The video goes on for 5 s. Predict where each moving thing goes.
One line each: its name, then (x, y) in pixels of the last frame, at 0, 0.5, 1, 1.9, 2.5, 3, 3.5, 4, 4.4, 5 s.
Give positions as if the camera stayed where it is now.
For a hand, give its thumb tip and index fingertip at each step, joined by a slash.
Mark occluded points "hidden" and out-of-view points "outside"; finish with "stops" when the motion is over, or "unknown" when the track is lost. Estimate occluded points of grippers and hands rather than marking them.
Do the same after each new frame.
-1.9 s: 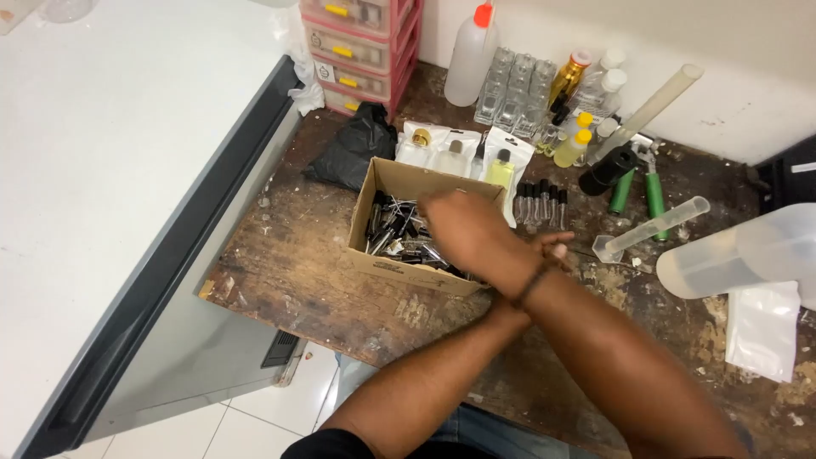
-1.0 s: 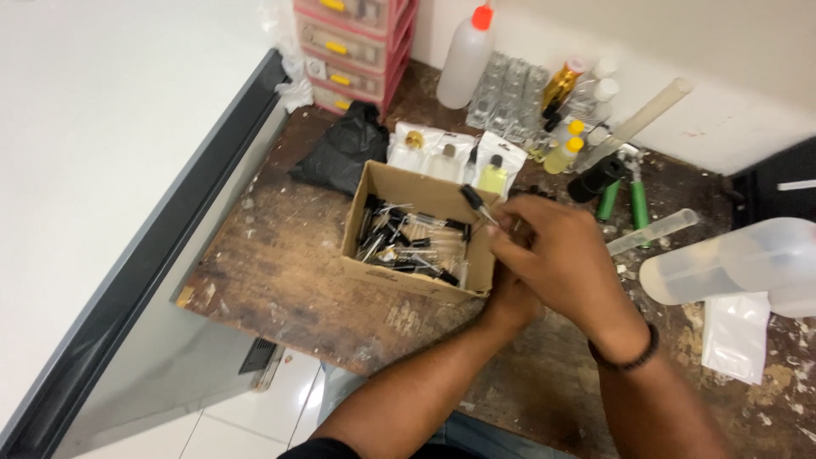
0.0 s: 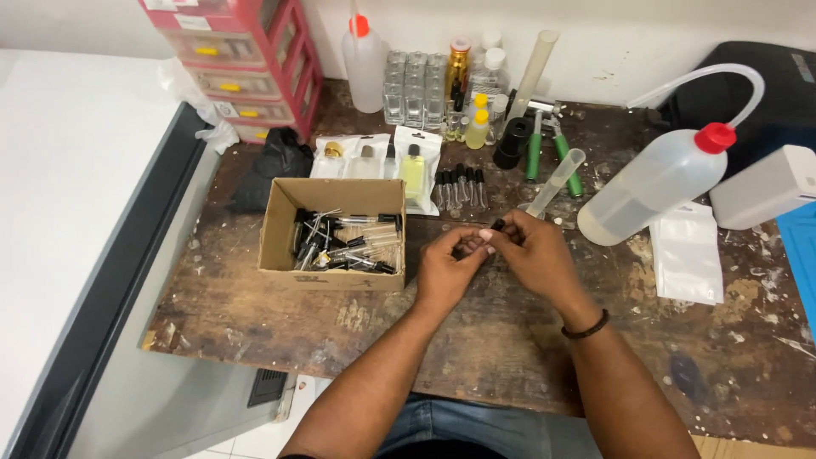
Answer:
clear plastic measuring cylinder: (555, 184) (555, 184) (555, 184) (551, 186) (552, 184) (552, 184) (550, 184) (527, 203) stops
small clear glass vial: (477, 242) (471, 245) (454, 216) (466, 211) (462, 203) (457, 203) (465, 205) stops
black spray cap with dip tube: (498, 226) (507, 238) (533, 224) (481, 254) (472, 257) (489, 227) stops
left hand: (486, 250)/(482, 235) (476, 230)/(478, 219) (445, 207)/(454, 193) (467, 212)/(465, 196) (460, 206)/(459, 190) (453, 204)/(454, 187) (466, 209)/(461, 188) (468, 209)/(465, 187) (472, 211)/(470, 189) (473, 213)/(473, 194)
right hand: (491, 235)/(497, 239) (505, 245)/(498, 235) (528, 232)/(527, 216) (539, 206)/(571, 183) (469, 282)/(471, 263) (507, 218)/(513, 220) (539, 198)/(555, 179) (526, 203)/(529, 191) (542, 203)/(541, 192) (547, 203)/(543, 193)

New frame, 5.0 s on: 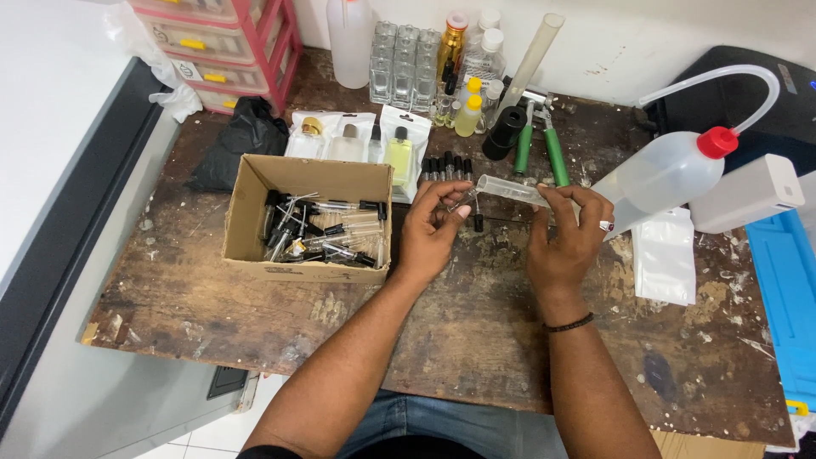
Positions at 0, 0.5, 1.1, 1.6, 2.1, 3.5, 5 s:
right hand: (542, 200)/(541, 190) (545, 200)/(543, 190) (553, 203)/(543, 191) stops

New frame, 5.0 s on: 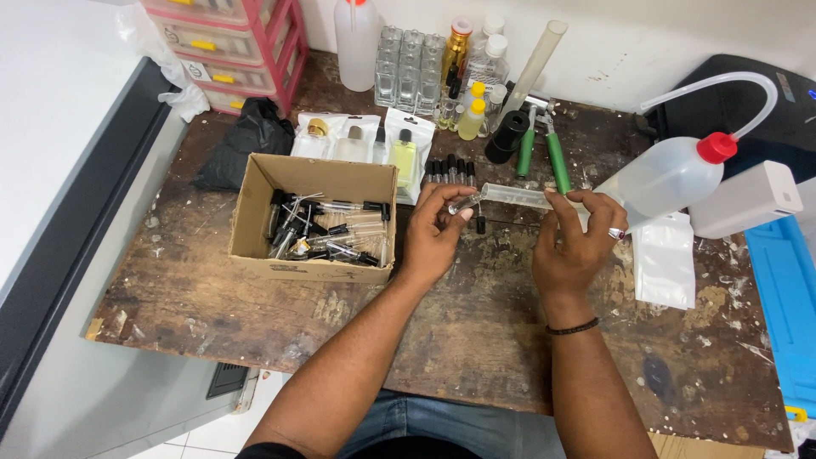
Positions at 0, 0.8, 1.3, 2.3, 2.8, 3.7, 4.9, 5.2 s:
clear plastic measuring cylinder: (533, 199) (512, 200) (528, 184) stops
small clear glass vial: (464, 204) (468, 201) (471, 202) (467, 200) (469, 203) (487, 221) (486, 227) (481, 212)
black spray cap with dip tube: (481, 224) (481, 224) (481, 224) (506, 216) (523, 211) (505, 204) (504, 213) (484, 192)
left hand: (467, 209)/(472, 190) (467, 209)/(468, 190) (469, 211)/(471, 187) (466, 209)/(469, 186) (471, 209)/(474, 190) (491, 228)/(483, 196) (490, 235)/(487, 214) (484, 227)/(472, 200)
right hand: (561, 206)/(547, 196) (506, 211)/(517, 197) (514, 198)/(530, 179) (498, 227)/(507, 223) (526, 213)/(531, 207) (508, 210)/(517, 192) (496, 214)/(504, 216) (498, 211)/(507, 192)

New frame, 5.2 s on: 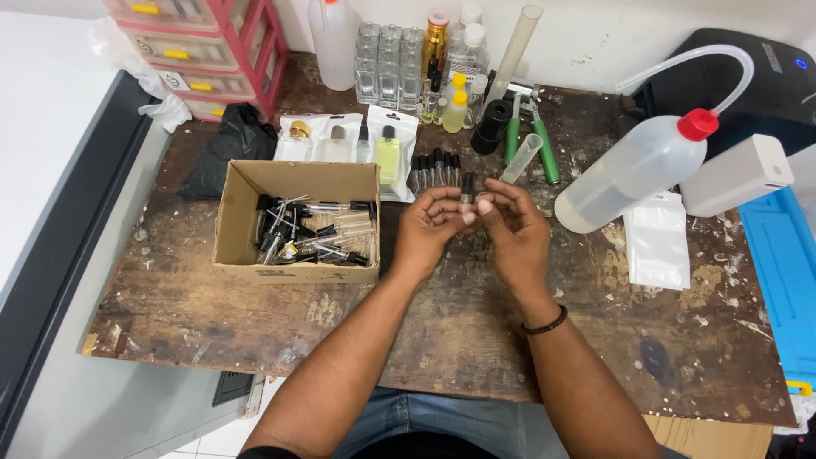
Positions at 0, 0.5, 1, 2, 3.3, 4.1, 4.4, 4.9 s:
small clear glass vial: (467, 204) (455, 199) (465, 182) stops
black spray cap with dip tube: (468, 184) (454, 182) (463, 164) stops
left hand: (469, 218)/(456, 192) (460, 209)/(449, 202) (457, 212)/(459, 203) (443, 220)/(449, 193) (474, 199)/(475, 200) (468, 201)/(470, 204) (472, 202)/(476, 208) (473, 203)/(475, 209)
right hand: (481, 202)/(489, 182) (457, 229)/(460, 206) (469, 222)/(466, 212) (467, 205)/(461, 194) (295, 216)/(300, 222) (316, 224)/(330, 235) (338, 219)/(350, 229) (340, 226)/(353, 238)

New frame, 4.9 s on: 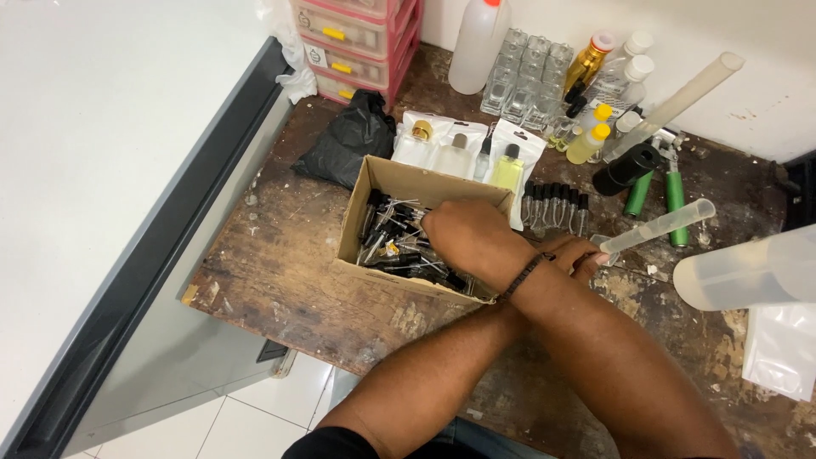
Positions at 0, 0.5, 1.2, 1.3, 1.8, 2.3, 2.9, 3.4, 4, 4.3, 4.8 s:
clear plastic measuring cylinder: (655, 228) (655, 228) (655, 228) (655, 228) (655, 228) (655, 228) (653, 227) (663, 243) stops
small clear glass vial: hidden hidden (600, 263) (598, 259) (620, 260) (620, 257) (602, 243) (601, 238) stops
black spray cap with dip tube: hidden hidden (606, 243) (597, 242) (571, 224) (567, 245) (558, 239) (550, 236) stops
left hand: (604, 253)/(600, 258) (610, 267)/(602, 263) (594, 237)/(602, 223) (598, 246)/(601, 233) (571, 222)/(581, 214) (610, 266)/(578, 258) (600, 248)/(571, 252) (597, 244)/(564, 249) stops
right hand: (446, 238)/(457, 253) (442, 224)/(452, 238) (598, 259)/(601, 247) (593, 262)/(592, 251) (617, 262)/(618, 252) (628, 250)/(638, 244) (648, 240)/(679, 220) (670, 247)/(685, 234) (670, 249)/(679, 241) (669, 248)/(677, 241) (677, 248)/(681, 241)

